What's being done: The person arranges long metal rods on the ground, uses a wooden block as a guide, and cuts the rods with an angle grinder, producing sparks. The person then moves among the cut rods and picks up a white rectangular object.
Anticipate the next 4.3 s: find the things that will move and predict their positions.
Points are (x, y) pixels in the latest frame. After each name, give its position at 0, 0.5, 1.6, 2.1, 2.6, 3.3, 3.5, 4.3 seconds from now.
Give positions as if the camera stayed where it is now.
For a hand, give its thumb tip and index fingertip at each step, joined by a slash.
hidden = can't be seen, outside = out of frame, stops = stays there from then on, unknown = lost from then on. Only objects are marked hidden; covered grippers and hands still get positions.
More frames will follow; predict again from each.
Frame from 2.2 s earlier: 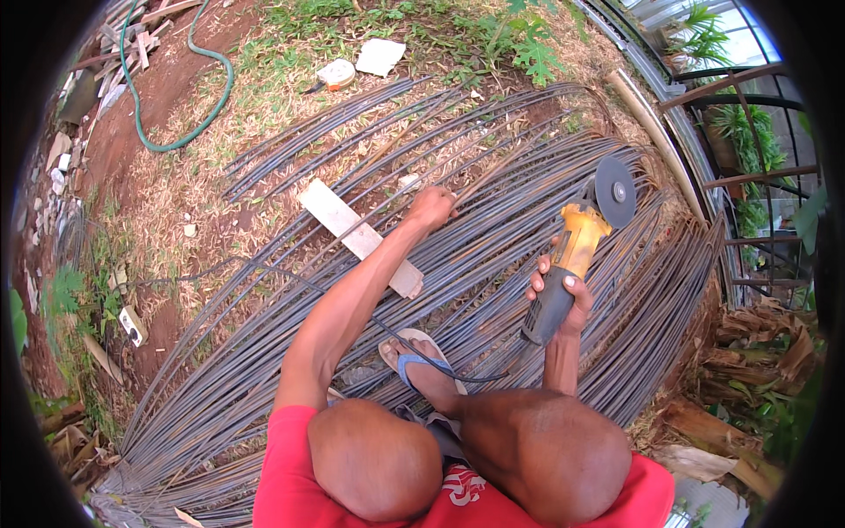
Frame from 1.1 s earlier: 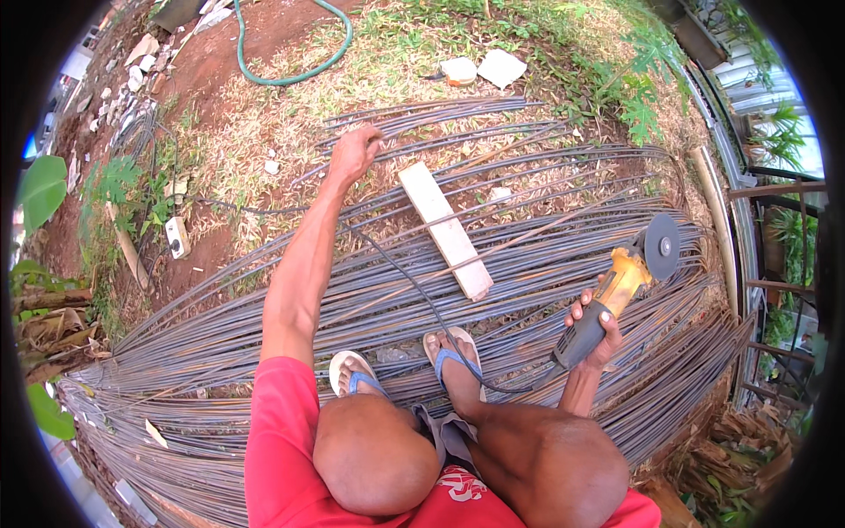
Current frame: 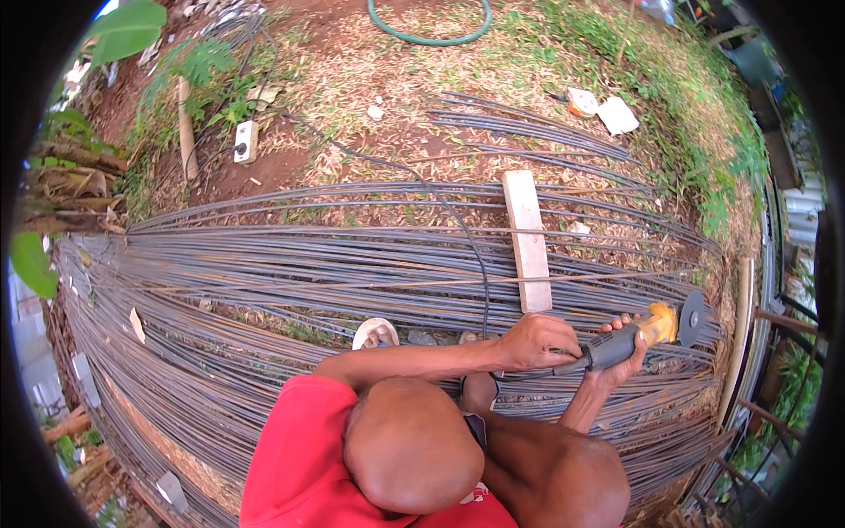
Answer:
yellow and black angle grinder: (643, 334) (680, 319) (399, 71) (403, 67) (374, 83) (365, 88) stops
black power cord: (456, 214) (384, 203) (327, 174) stops
left hand: (569, 362)/(572, 351) (356, 187)/(367, 182) (291, 235)/(267, 210) (319, 263)/(305, 238) (355, 294)/(339, 246) (348, 294)/(353, 272) (348, 292)/(345, 278) (380, 259)/(376, 246)
right hand: (639, 335)/(639, 313) (669, 324)/(672, 293) (384, 83)/(394, 80) (382, 85)/(394, 82) (374, 116)/(392, 88) (410, 300)/(413, 287) (409, 296)/(414, 291) (444, 293)/(450, 286)

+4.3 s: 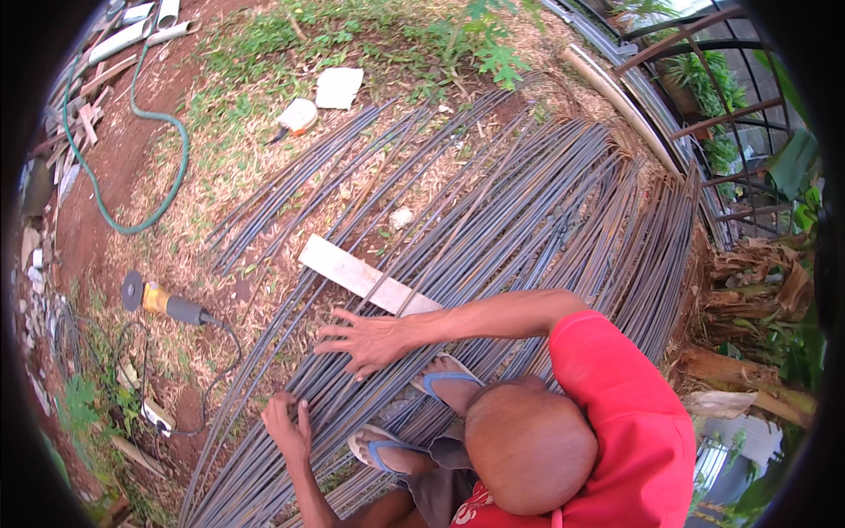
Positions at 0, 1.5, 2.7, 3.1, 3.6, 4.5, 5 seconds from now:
left hand: (304, 404)/(293, 400) (366, 389)/(344, 378) (353, 393)/(326, 377) (356, 389)/(319, 372) (303, 518)/(289, 514) unknown
right hand: (362, 381)/(362, 369) (397, 358)/(402, 328) (388, 365)/(402, 334) (393, 347)/(411, 323) (360, 246)/(386, 244) outside outside

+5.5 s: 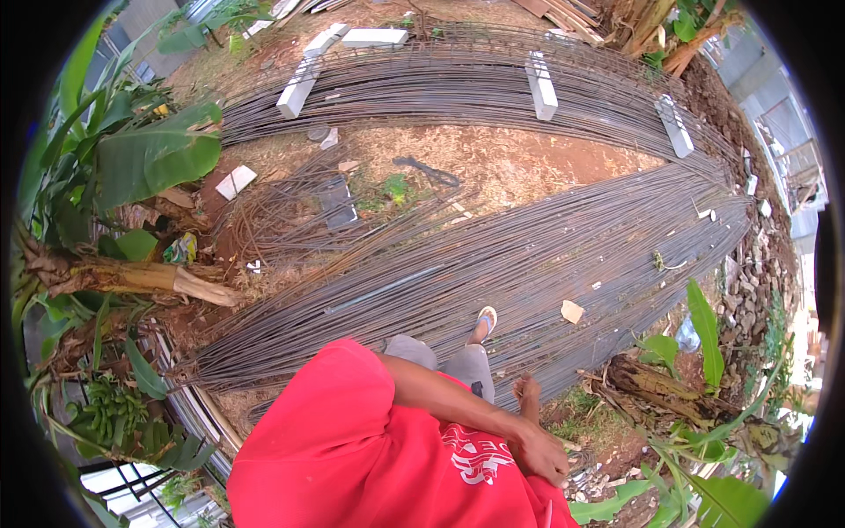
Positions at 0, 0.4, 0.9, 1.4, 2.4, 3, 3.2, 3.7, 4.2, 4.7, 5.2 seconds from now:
left hand: (558, 486)/(543, 475) (635, 395)/(624, 390) (601, 264)/(598, 268) (457, 156)/(457, 162) (473, 174)/(474, 181) (479, 170)/(479, 178) (473, 172)/(474, 179) (461, 185)/(463, 192) (462, 199)/(466, 202) (459, 126)/(461, 132) (427, 131)/(432, 134)
right hand: (528, 372)/(523, 377) (570, 308)/(568, 313) (546, 241)/(547, 246) (588, 147)/(588, 152) (665, 10)/outside (677, 11)/outside (668, 19)/outside (550, 114)/(552, 113) (570, 169)/(569, 175) (513, 33)/(511, 35) (463, 55)/(465, 57)

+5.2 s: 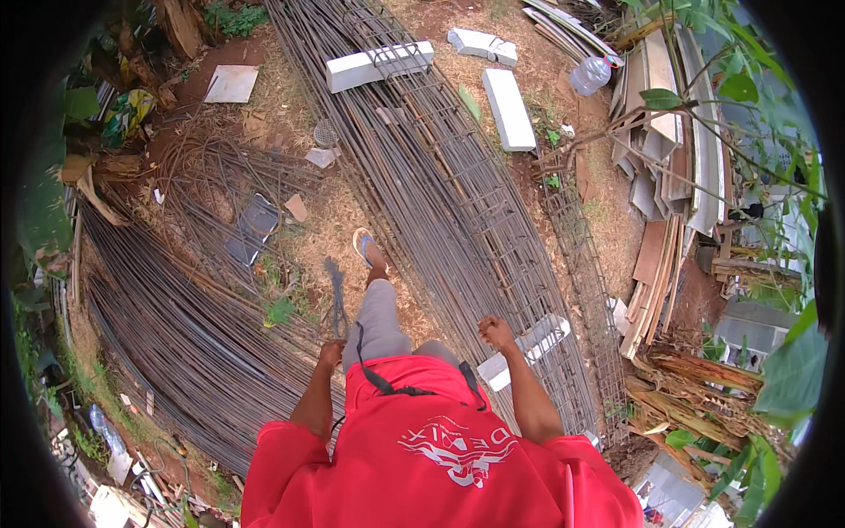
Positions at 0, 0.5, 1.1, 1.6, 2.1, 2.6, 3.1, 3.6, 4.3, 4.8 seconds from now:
white rectangular concrete block: (508, 110) (508, 110) (508, 110) (508, 110) (511, 107) (521, 90) (525, 68) (480, 32) (247, 216) (211, 414)
left hand: (339, 333)/(343, 335) (302, 197)/(310, 200) (386, 280)/(390, 282) (418, 222)/(418, 227) (423, 220)/(422, 226) (441, 263)/(438, 269) (493, 304)/(492, 307) (445, 313)/(445, 313) (334, 370)/(320, 344) (353, 457)/(338, 439)
right hand: (477, 321)/(478, 321) (548, 192)/(548, 191) (553, 141)/(555, 149) (527, 151)/(522, 167) (526, 153)/(520, 158) (549, 122)/(547, 129) (541, 60)/(542, 43) (535, 5)/outside (220, 106)/(104, 95) (134, 388)/(100, 397)

